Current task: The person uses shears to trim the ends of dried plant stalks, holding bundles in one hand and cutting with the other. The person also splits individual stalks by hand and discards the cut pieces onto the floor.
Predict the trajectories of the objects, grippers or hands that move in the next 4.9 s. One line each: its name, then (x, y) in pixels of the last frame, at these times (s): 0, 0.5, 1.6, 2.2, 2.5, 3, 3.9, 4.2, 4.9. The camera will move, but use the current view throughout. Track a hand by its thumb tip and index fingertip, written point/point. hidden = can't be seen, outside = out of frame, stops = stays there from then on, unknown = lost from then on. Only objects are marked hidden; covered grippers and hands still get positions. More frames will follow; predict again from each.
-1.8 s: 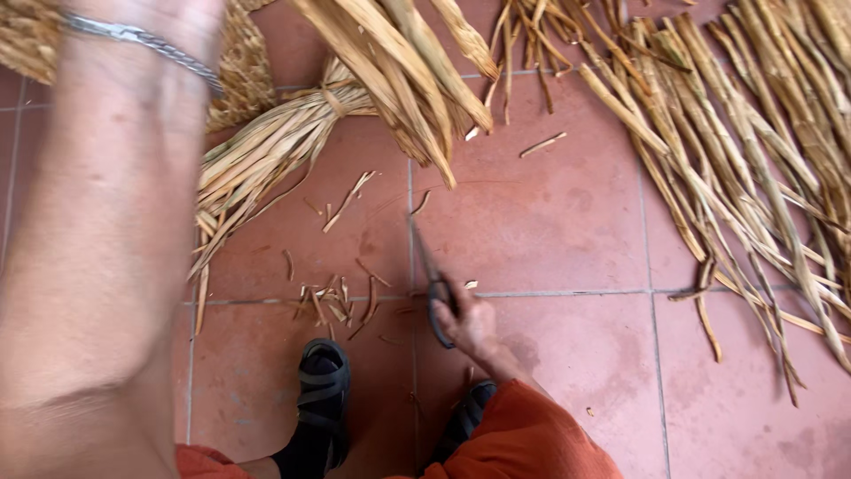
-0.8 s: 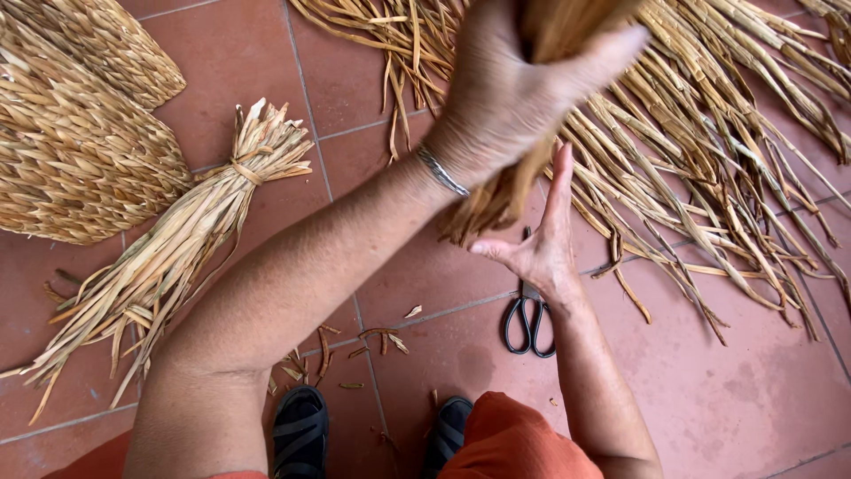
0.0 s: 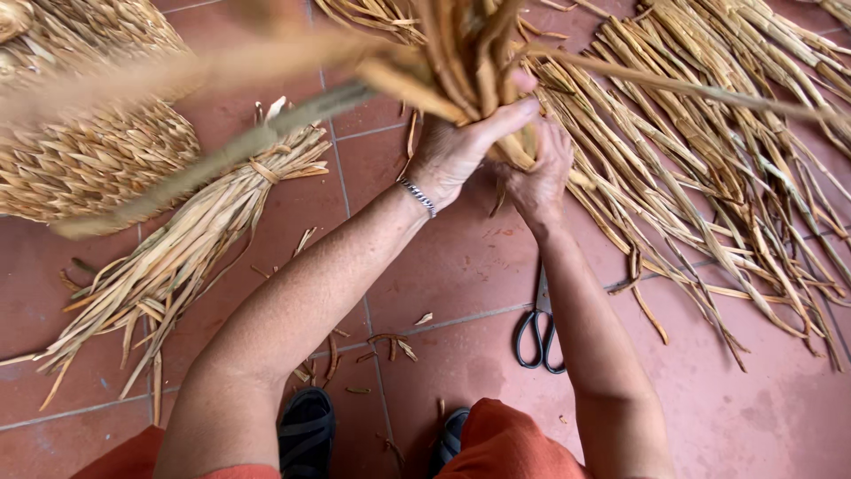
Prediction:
loose bundle of dried stalks: (476, 80) (281, 148) (159, 201) (267, 263) (251, 253) (275, 254) (356, 267) (367, 278) (334, 306)
left hand: (522, 111)/(523, 88) (308, 157)/(307, 137) (163, 177)/(146, 170) (232, 250)/(230, 250) (232, 236)/(227, 232) (252, 246)/(252, 233) (362, 259)/(378, 265) (410, 243)/(402, 227) (399, 187)/(401, 161)
right hand: (490, 159)/(523, 120) (300, 255)/(295, 234) (389, 251)/(390, 216) (422, 261)/(425, 257) (406, 276)/(419, 261) (453, 219)/(398, 194) (462, 233)/(457, 246) (466, 263)/(473, 277) (504, 209)/(498, 187)

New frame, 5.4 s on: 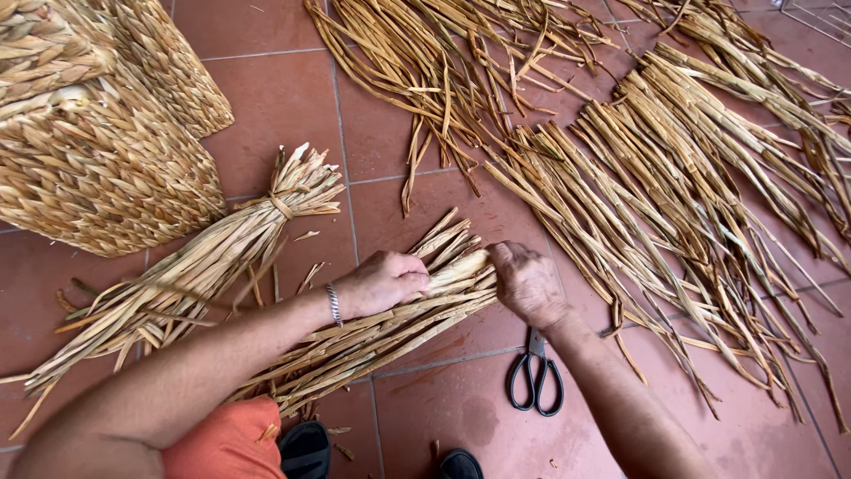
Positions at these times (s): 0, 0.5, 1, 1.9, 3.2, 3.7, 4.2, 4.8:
single long dried stalk: (439, 277) (423, 254) (413, 249) (424, 266) (437, 239) (402, 245) (404, 239) (402, 236)
left hand: (419, 282)/(417, 292) (396, 238)/(402, 231) (404, 258)/(399, 254) (411, 275)/(414, 266) (413, 259)/(414, 233) (394, 250)/(394, 238) (378, 233)/(380, 229) (386, 241)/(384, 219)
right hand: (505, 263)/(492, 255) (458, 293)/(448, 301) (447, 277)/(445, 249) (449, 260)/(446, 255) (467, 243)/(465, 242) (447, 257)/(440, 226) (456, 261)/(448, 251) (439, 261)/(435, 252)

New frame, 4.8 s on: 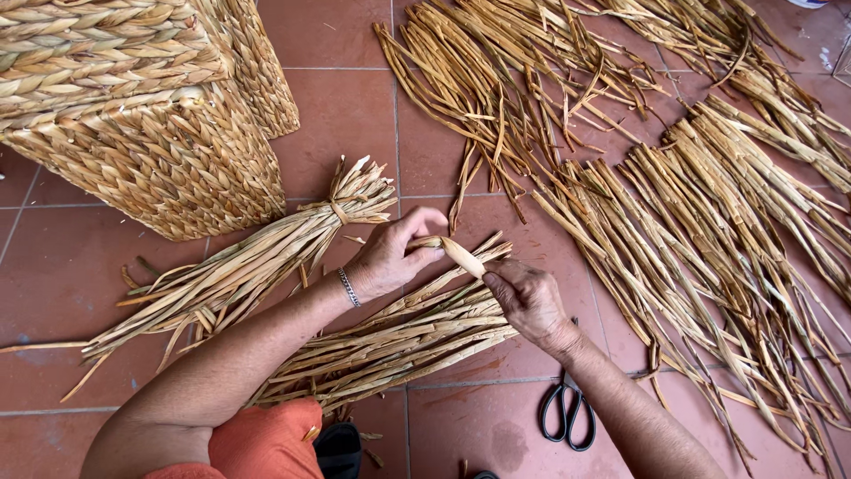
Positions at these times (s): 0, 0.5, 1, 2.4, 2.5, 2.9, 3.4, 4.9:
single long dried stalk: (452, 249) (470, 271) (478, 269) (440, 253) (439, 248) (448, 250) (452, 256) (459, 273)
left hand: (437, 252)/(436, 231) (461, 272)/(460, 280) (476, 283)/(479, 258) (427, 257)/(444, 231) (422, 248)/(433, 223) (419, 247)/(434, 232) (445, 259)/(437, 240) (457, 268)/(460, 264)
right hand: (486, 276)/(482, 267) (498, 267)/(493, 261) (497, 260)/(489, 254) (482, 274)/(473, 257) (485, 281)/(474, 266) (479, 275)/(466, 281) (477, 277)/(481, 272) (470, 278)/(467, 274)

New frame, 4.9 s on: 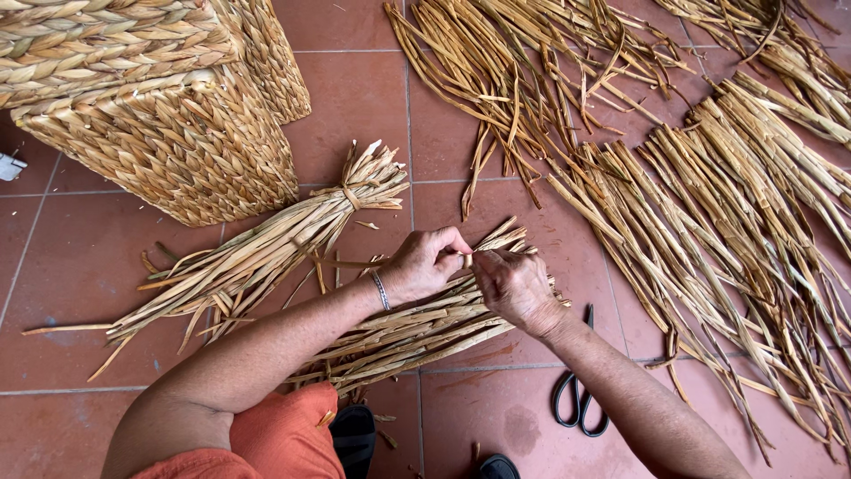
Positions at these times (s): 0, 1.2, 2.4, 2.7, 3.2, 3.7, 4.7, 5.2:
black-handled shears: (581, 386) (581, 386) (581, 386) (581, 386) (581, 386) (581, 386) (629, 341) (664, 334)
single long dried stalk: (468, 259) (382, 215) (332, 259) (317, 271) (317, 271) (334, 268) (429, 277) (429, 277)
single dried stalk: hidden hidden hidden hidden hidden hidden (456, 317) (480, 334)
left hand: (466, 255)/(468, 251) (337, 215)/(335, 211) (412, 230)/(403, 210) (424, 246)/(427, 235) (470, 265)/(469, 266) (454, 228)/(451, 217) (571, 300)/(574, 295) (597, 340)/(591, 327)
right hand: (479, 264)/(476, 260) (539, 232)/(554, 228) (522, 227)/(518, 213) (517, 227)/(517, 216) (515, 255)/(512, 244) (575, 394)/(597, 380) (630, 357)/(619, 339) (611, 342)/(644, 323)

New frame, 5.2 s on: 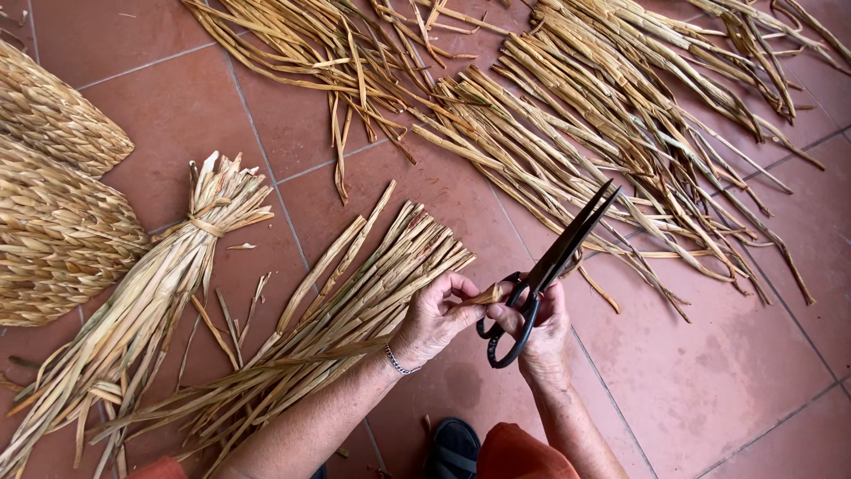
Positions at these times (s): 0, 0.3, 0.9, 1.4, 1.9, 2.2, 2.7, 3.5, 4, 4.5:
black-handled shears: (539, 282) (535, 282) (525, 275) (480, 307) (475, 315) (477, 316) (496, 311) (476, 323) (457, 315) (458, 317)
single long dried stalk: (295, 301) (295, 301) (295, 301) (295, 301) (295, 301) (295, 301) (295, 301) (283, 321) (412, 311) (423, 319)
single dried stalk: (366, 346) (365, 349) (369, 354) (372, 341) (371, 348) (372, 351) (360, 356) (264, 361) (366, 345) (370, 352)
left hand: (483, 308)/(476, 296) (481, 314)/(481, 296) (473, 311)/(472, 305) (447, 261)/(449, 258) (452, 264)/(456, 266) (452, 268)/(456, 272) (415, 262)/(424, 267) (356, 238)/(342, 236) (432, 265)/(428, 270) (436, 270)/(436, 276)
right hand: (493, 308)/(521, 276) (494, 309)/(519, 279) (491, 301)/(516, 278) (467, 334)/(490, 293) (465, 334)/(483, 307) (465, 337)/(483, 308) (486, 323)/(488, 311) (470, 334)/(469, 321) (448, 335)/(463, 305) (450, 334)/(462, 309)

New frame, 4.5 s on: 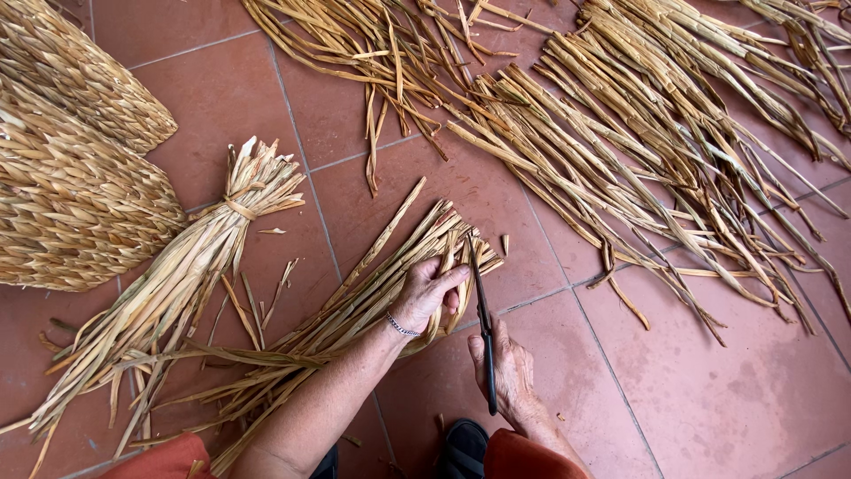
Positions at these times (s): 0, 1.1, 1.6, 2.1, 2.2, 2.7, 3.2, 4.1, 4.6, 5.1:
black-handled shears: (484, 319) (511, 313) (492, 305) (492, 338) stops
single long dried stalk: (449, 319) (365, 280) (380, 290) (419, 285) (420, 286) (419, 285) (345, 299) (403, 356) (435, 293) (420, 362)
single dried stalk: (392, 346) (330, 317) (354, 319) (439, 295) (466, 287) (458, 285) (452, 296) (468, 297) (465, 298) (478, 304)
left hand: (465, 270)/(464, 276) (395, 204)/(383, 205) (428, 234)/(429, 223) (468, 282)/(474, 280) (451, 286)/(459, 284) (442, 286)/(448, 265) (433, 292)/(429, 296) (452, 303)/(450, 313) (445, 285)/(441, 279) (475, 317)/(480, 296)
right hand: (474, 336)/(488, 311) (507, 321)/(500, 317) (493, 344)/(503, 311) (522, 269)/(520, 262) (542, 271)/(542, 263) (499, 303)/(494, 283) (502, 297)/(501, 295) (494, 303)/(494, 297) (486, 311)/(485, 305) (490, 301)/(490, 295)

